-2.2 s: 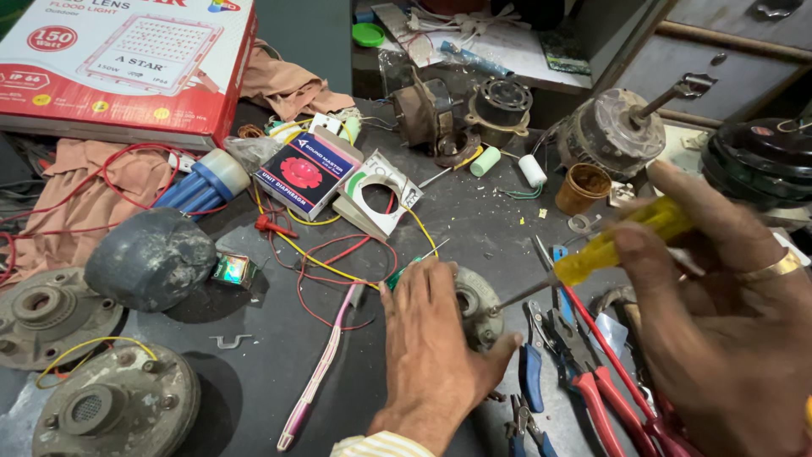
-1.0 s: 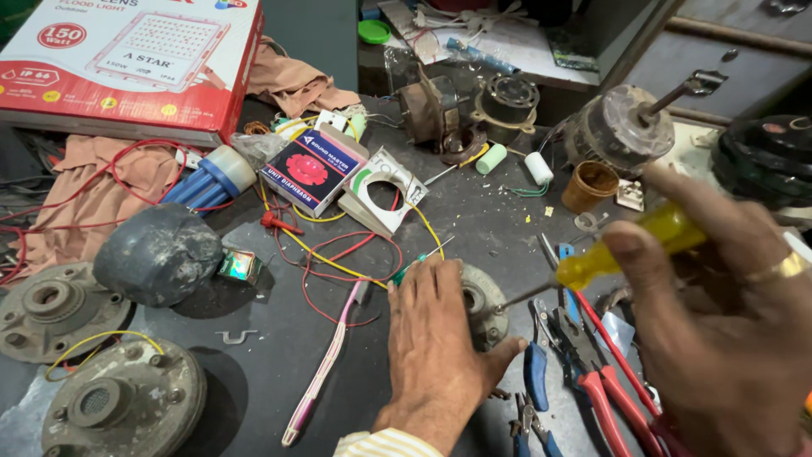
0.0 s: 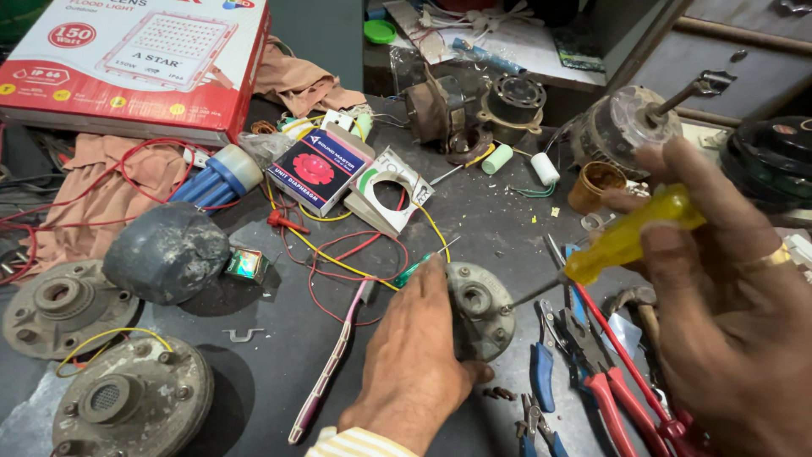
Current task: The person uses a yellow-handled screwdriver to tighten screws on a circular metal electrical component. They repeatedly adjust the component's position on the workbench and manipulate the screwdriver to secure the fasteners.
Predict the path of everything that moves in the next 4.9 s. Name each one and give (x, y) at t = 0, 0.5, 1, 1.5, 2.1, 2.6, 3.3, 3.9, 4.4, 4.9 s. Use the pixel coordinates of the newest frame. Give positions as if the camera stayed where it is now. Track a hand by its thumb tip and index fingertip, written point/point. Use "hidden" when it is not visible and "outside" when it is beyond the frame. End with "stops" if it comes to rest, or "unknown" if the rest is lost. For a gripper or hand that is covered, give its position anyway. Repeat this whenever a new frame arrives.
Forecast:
yellow-handled screwdriver: (606, 250) (595, 247) (603, 250) (599, 300) (530, 325) (523, 321) (511, 329) (540, 328) (547, 319) (556, 330)
left hand: (487, 377)/(431, 252) (486, 380)/(432, 259) (504, 368)/(445, 252) (505, 378)/(438, 252) (504, 377)/(439, 252) (501, 380)/(436, 259) (496, 380)/(437, 257) (495, 377)/(438, 253) (500, 373)/(442, 247) (474, 381)/(447, 245)
right hand: (648, 238)/(671, 160) (644, 229)/(675, 161) (644, 238)/(688, 169) (579, 281)/(583, 247) (520, 309)/(513, 297) (519, 313)/(505, 293) (518, 324)/(503, 306) (506, 312)/(508, 296) (516, 314)/(509, 298) (540, 300)/(533, 298)

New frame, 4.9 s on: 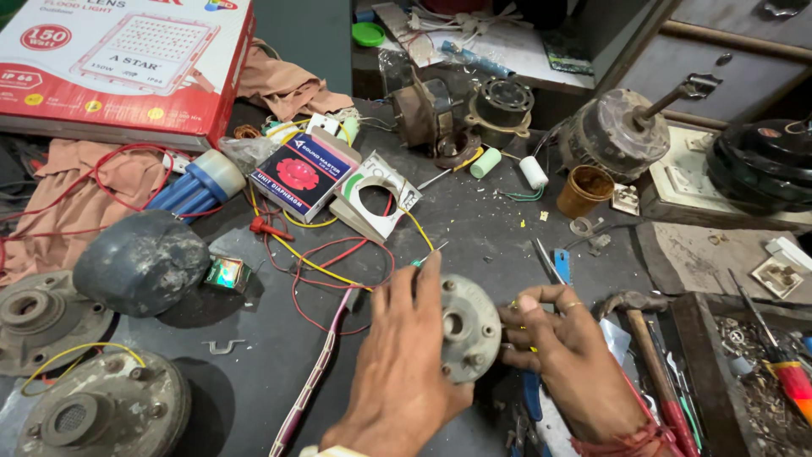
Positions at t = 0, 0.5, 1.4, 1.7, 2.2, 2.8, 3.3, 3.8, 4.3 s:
yellow-handled screwdriver: (530, 345) hidden hidden hidden (526, 307) stops
round grey metal driver unit: (457, 329) (454, 329) (448, 320) (442, 312) (455, 330) (459, 308) stops
left hand: (459, 390)/(431, 252) (445, 392)/(436, 261) (451, 377)/(425, 251) (483, 364)/(389, 254) (445, 404)/(387, 310) (469, 377)/(414, 261) (449, 381)/(411, 268) stops
right hand: (526, 307)/(519, 304) (510, 314)/(504, 309) (502, 315)/(496, 312) (507, 308)/(501, 302) (537, 297)/(528, 297) (501, 342)/(486, 323) (482, 358)/(471, 341) (474, 361)/(466, 337) (478, 361)/(474, 348)

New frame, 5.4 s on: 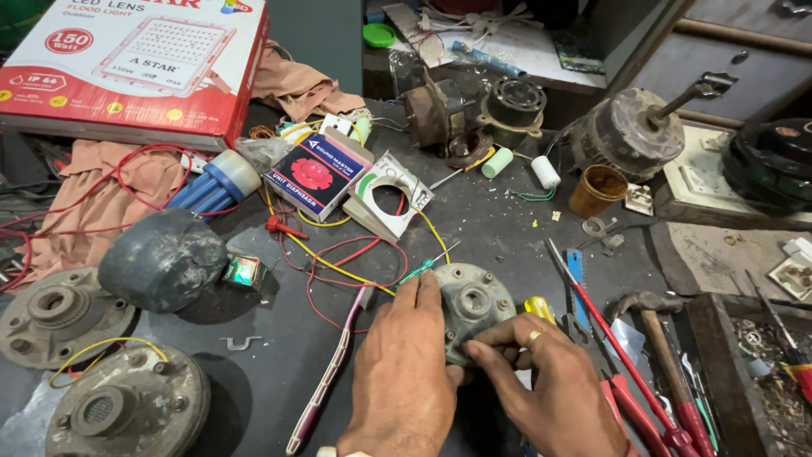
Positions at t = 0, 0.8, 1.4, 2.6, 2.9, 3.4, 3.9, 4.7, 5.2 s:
yellow-handled screwdriver: (538, 308) (552, 331) (653, 263) (547, 297) (546, 299) (566, 306) (527, 309) (487, 319) (490, 347)
left hand: (453, 378)/(426, 272) (483, 385)/(421, 271) (485, 382)/(432, 271) (487, 386)/(430, 277) (488, 382)/(428, 270) (491, 385)/(431, 269) (486, 378)/(435, 265) (485, 393)/(438, 269) (480, 391)/(437, 279)
right hand: (479, 351)/(482, 338) (514, 322)/(516, 304) (668, 264)/(737, 172) (563, 317)/(604, 247) (569, 306)/(594, 243) (575, 287)/(614, 226) (527, 290)/(531, 229) (511, 330)/(527, 283) (518, 343)/(567, 308)

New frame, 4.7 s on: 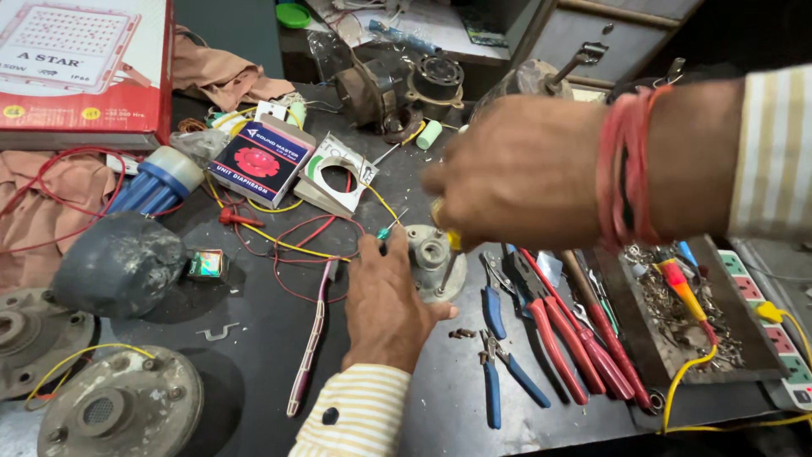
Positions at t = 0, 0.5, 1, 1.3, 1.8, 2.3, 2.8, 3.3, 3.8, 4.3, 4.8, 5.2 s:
yellow-handled screwdriver: (452, 244) (455, 269) (459, 249) (446, 271) (455, 257) (454, 262) (457, 249) (446, 256) (467, 259) (456, 263) (444, 263) (457, 256)
round grey metal driver unit: (429, 263) (425, 261) (422, 260) (419, 262) (421, 261) (424, 254) (414, 256) (415, 257) (426, 255) (427, 258) (418, 255) (424, 260)
left hand: (452, 319)/(397, 226) (448, 318)/(398, 234) (447, 316)/(385, 222) (448, 317)/(383, 228) (449, 315)/(382, 228) (449, 309)/(390, 226) (440, 309)/(382, 231) (440, 309)/(375, 228) (455, 311)/(393, 215) (454, 311)/(395, 221) (446, 306)/(389, 221) (451, 313)/(389, 220)
right hand: (470, 251)/(476, 215) (475, 264)/(507, 231) (457, 265)/(461, 226) (455, 274)/(468, 231) (476, 264)/(482, 232) (480, 260)/(504, 230) (467, 251)/(478, 221) (469, 253)/(486, 232) (476, 254)/(492, 222) (485, 263)/(490, 241) (463, 262)/(486, 232) (493, 258)/(501, 243)

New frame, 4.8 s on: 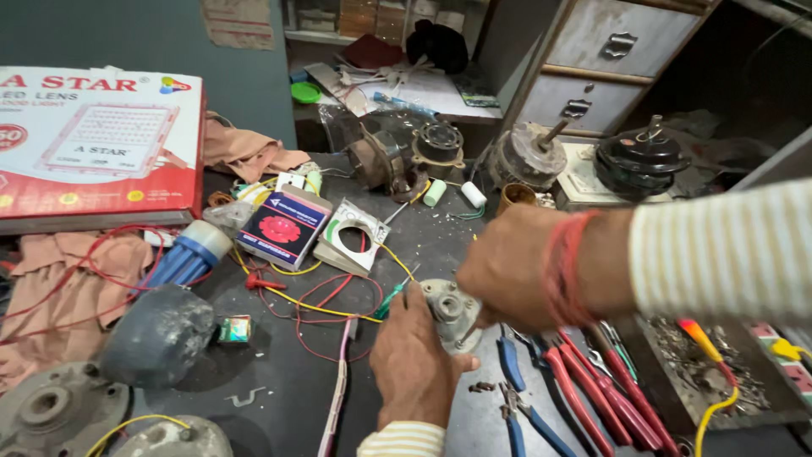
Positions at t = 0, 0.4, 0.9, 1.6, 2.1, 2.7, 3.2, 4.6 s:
yellow-handled screwdriver: (473, 326) (484, 318) (492, 314) (497, 309) (493, 314) (490, 313) (496, 316) (534, 332)
round grey metal driver unit: (445, 316) (451, 321) (451, 320) (449, 311) (451, 311) (457, 308) (464, 312) (449, 337)
left hand: (476, 366)/(416, 284) (481, 372)/(416, 284) (481, 372)/(408, 283) (483, 363)/(416, 286) (484, 363)/(417, 283) (483, 362)/(421, 279) (496, 341)/(424, 279) (440, 337)/(437, 277)
right hand: (491, 325)/(510, 295) (519, 319)/(525, 305) (517, 326)/(532, 300) (496, 302)/(534, 291) (503, 309)/(523, 284) (511, 313)/(526, 280) (548, 302)/(558, 296) (531, 342)/(530, 307)

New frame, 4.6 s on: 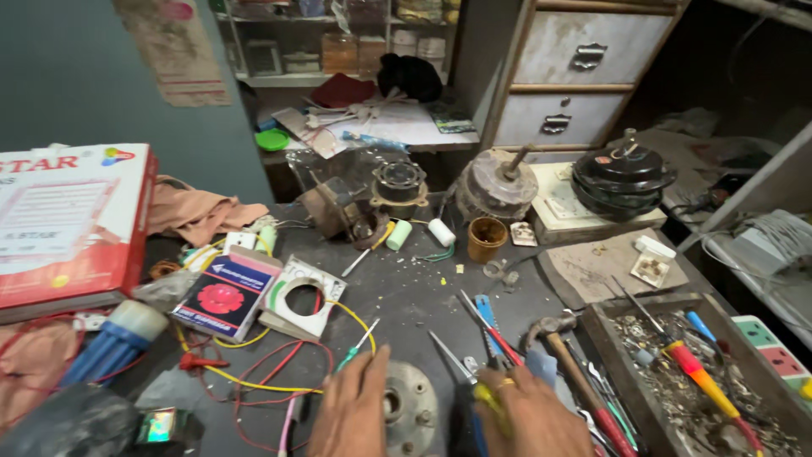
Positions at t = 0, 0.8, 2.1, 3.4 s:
left hand: (384, 410)/(379, 341) (396, 410)/(402, 342) outside outside
right hand: (483, 412)/(482, 369) (449, 411)/(446, 395) outside/(431, 367) (408, 425)/(414, 366)

